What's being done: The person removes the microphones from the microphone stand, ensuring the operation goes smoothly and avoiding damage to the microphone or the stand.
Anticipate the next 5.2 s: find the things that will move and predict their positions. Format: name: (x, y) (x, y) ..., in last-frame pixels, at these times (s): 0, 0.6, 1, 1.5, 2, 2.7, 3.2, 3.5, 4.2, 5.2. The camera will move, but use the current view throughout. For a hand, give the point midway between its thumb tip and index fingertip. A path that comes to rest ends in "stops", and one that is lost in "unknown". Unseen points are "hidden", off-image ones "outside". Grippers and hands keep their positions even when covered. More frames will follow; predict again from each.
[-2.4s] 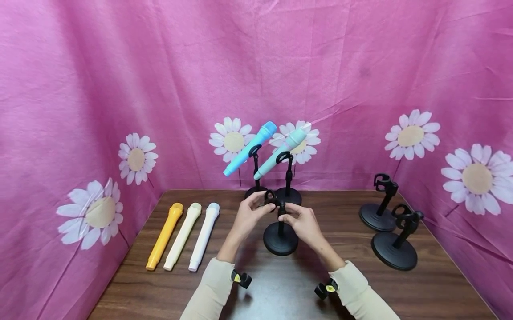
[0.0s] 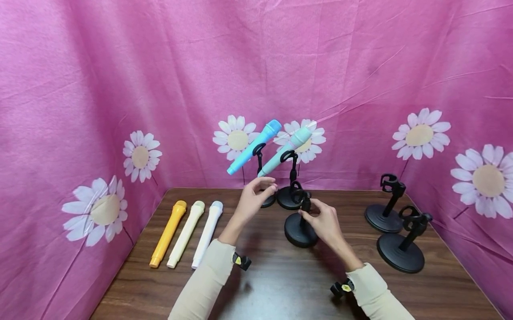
black microphone stand: (303, 217) (325, 204) (339, 199) (348, 200) stops
black microphone stand: (293, 179) (293, 179) (293, 179) (292, 179) (292, 180) (292, 182) (291, 189) (291, 197) (293, 219) (292, 224)
mint green microphone: (286, 150) (286, 150) (287, 149) (287, 150) (287, 151) (286, 154) (285, 161) (285, 165) (285, 187) (279, 197)
left hand: (281, 185) (279, 163) (283, 157) (285, 157) (290, 155) (290, 156) (289, 163) (287, 170) (289, 191) (287, 203)
right hand: (308, 209) (331, 197) (346, 192) (355, 193) (358, 194) (363, 193) (325, 196) (304, 195) (297, 214) (296, 217)

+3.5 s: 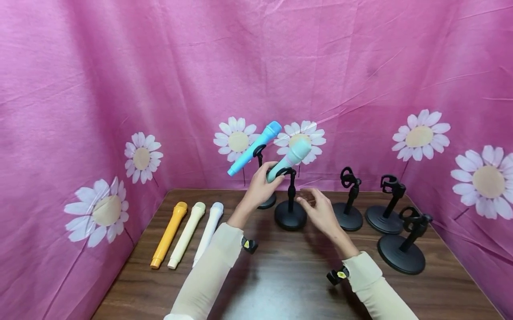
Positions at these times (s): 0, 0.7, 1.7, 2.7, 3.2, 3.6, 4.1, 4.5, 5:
black microphone stand: (291, 197) (293, 220) (292, 225) stops
mint green microphone: (285, 166) (285, 188) (279, 198) (279, 197) (281, 196) (279, 188) (279, 180) (280, 170) (259, 151)
left hand: (287, 170) (289, 192) (287, 203) (291, 186) (292, 185) (291, 176) (292, 165) (292, 154) (266, 135)
right hand: (304, 195) (297, 215) (296, 218) (295, 220) stops

